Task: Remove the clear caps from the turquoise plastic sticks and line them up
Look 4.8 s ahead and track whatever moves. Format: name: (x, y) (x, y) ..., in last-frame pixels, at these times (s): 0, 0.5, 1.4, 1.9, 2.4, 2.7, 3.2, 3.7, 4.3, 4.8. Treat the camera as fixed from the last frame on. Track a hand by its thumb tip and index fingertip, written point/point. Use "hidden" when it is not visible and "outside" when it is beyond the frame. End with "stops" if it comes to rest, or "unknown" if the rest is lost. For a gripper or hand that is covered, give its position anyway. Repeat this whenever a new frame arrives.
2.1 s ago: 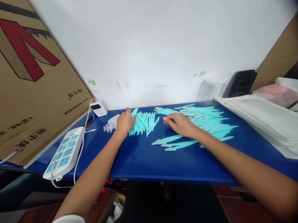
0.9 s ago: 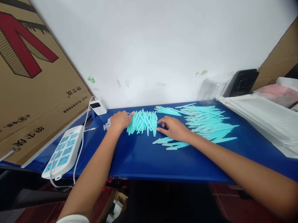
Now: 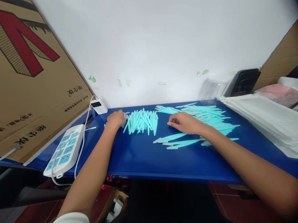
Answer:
small bunch of turquoise sticks: (172, 140) (172, 140) (166, 120) (161, 119) (160, 119) (161, 116) (168, 108) (166, 110) (165, 113) hidden
left hand: (125, 119)/(122, 116) (125, 115)/(122, 113) (157, 114)/(151, 126) (156, 112)/(147, 122) (155, 110)/(146, 121) (153, 107)/(145, 117) (127, 105)/(119, 113) (124, 112)/(118, 118) (128, 111)/(123, 114) (132, 112)/(128, 116)
right hand: (167, 124)/(171, 127) (172, 136)/(171, 131) (167, 124)/(173, 127) (163, 121)/(167, 126) (162, 120)/(167, 127) (165, 116)/(168, 124) (172, 107)/(175, 116) (169, 111)/(173, 119) (169, 114)/(167, 121) (154, 115)/(163, 123)

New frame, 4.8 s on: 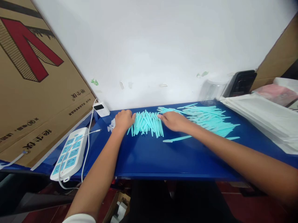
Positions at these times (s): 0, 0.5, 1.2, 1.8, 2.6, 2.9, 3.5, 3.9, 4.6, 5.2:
single turquoise stick: (178, 139) (172, 133) hidden hidden hidden hidden hidden hidden hidden hidden
bunch of turquoise sticks: (169, 110) (169, 110) (169, 110) (165, 111) (166, 110) (161, 117) (161, 121) (161, 118) (161, 115) (177, 104)
left hand: (135, 114)/(131, 118) (153, 115)/(148, 122) (121, 111)/(118, 113) (130, 111)/(127, 113) (144, 107)/(144, 112) (156, 113)/(151, 123) (152, 110)/(148, 121) (153, 109)/(148, 121) (146, 105)/(141, 117) (135, 100)/(131, 111)
right hand: (157, 117)/(166, 124) (174, 136)/(179, 135) (161, 117)/(165, 122) (167, 113)/(169, 110) (168, 112)/(173, 115) (161, 122)/(167, 127) (161, 124)/(169, 130) (163, 120)/(169, 128) (167, 116)/(174, 124) (176, 103)/(182, 114)

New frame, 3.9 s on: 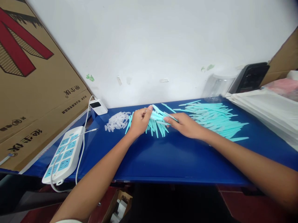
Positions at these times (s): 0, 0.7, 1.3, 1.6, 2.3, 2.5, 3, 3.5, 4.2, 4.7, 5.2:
bunch of turquoise sticks: (161, 116) (162, 113) (179, 101) (177, 104) (182, 101) (178, 105) (180, 103) (182, 100) (171, 113) stops
single turquoise stick: hidden hidden (145, 107) (161, 115) hidden hidden hidden hidden hidden hidden hidden
left hand: (152, 107)/(148, 119) (145, 102)/(140, 115) (133, 97)/(128, 109) (148, 103)/(142, 115) (109, 94)/(111, 106) (116, 108)/(113, 114) (143, 108)/(143, 110) (170, 115)/(169, 115) (118, 114)/(117, 114) (147, 113)/(147, 113) (145, 113)/(145, 114)
right hand: (164, 118)/(170, 127) (168, 115)/(176, 123) (179, 100)/(184, 112) (171, 109)/(172, 117) (176, 107)/(178, 114) (176, 110)/(177, 115) (176, 108)/(179, 113) (179, 105)/(179, 109) (168, 117)/(173, 126) (174, 115)/(175, 120) unknown

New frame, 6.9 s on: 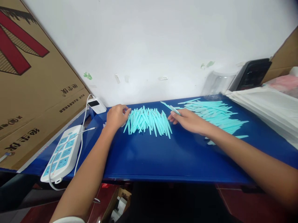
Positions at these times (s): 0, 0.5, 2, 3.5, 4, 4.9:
bunch of turquoise sticks: (173, 110) (168, 127) (168, 108) hidden hidden hidden
single turquoise stick: (169, 108) (169, 108) hidden (166, 109) (156, 109) (166, 111)
left hand: (131, 110)/(129, 111) (165, 123)/(161, 128) (129, 99)/(123, 109) (125, 108)/(124, 110) (146, 112)/(146, 112) (121, 101)/(121, 106)
right hand: (170, 112)/(170, 121) (161, 133)/(165, 140) (172, 110)/(176, 118) (166, 103)/(171, 105) (162, 113)/(168, 116) (171, 111)/(173, 118)

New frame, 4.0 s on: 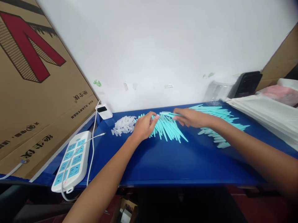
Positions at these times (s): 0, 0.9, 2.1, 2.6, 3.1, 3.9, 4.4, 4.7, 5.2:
single turquoise stick: (170, 115) (176, 116) hidden hidden hidden hidden hidden hidden hidden
thick bunch of turquoise sticks: hidden hidden (202, 109) (197, 107) (189, 105) (173, 121) (173, 120) (174, 120) (186, 102)
left hand: (158, 117)/(157, 117) (133, 107)/(131, 112) (130, 114)/(127, 116) (131, 114)/(128, 116) (151, 113)/(149, 116) (162, 114)/(155, 125) (164, 113)/(154, 123) (166, 113)/(156, 124) (148, 105)/(142, 116)
right hand: (173, 118)/(178, 121) (180, 116)/(182, 123) (208, 110)/(206, 105) unknown

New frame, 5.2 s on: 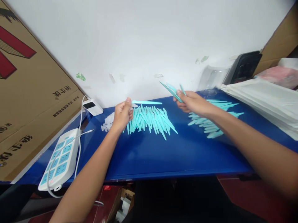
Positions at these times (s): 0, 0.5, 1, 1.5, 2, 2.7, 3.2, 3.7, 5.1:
thick bunch of turquoise sticks: (174, 92) (169, 102) (172, 103) (168, 112) (167, 110) (161, 112) (169, 104) (172, 107) (167, 110)
single turquoise stick: (146, 102) (154, 111) (163, 109) hidden hidden hidden hidden hidden hidden
left hand: (131, 98)/(128, 110) (141, 102)/(135, 114) (116, 108)/(113, 114) (119, 109)/(114, 111) (123, 107)/(121, 110) (151, 112)/(150, 114) (124, 103)/(123, 105) (126, 106)/(125, 109) (121, 109)/(120, 111)
right hand: (175, 89)/(175, 102) (164, 115)/(169, 118) (169, 110)/(175, 115) (167, 115)/(170, 115) (168, 113)/(172, 115) (160, 116)/(171, 120) (169, 107)/(175, 111) (171, 109)/(174, 113) (165, 113)/(173, 119)

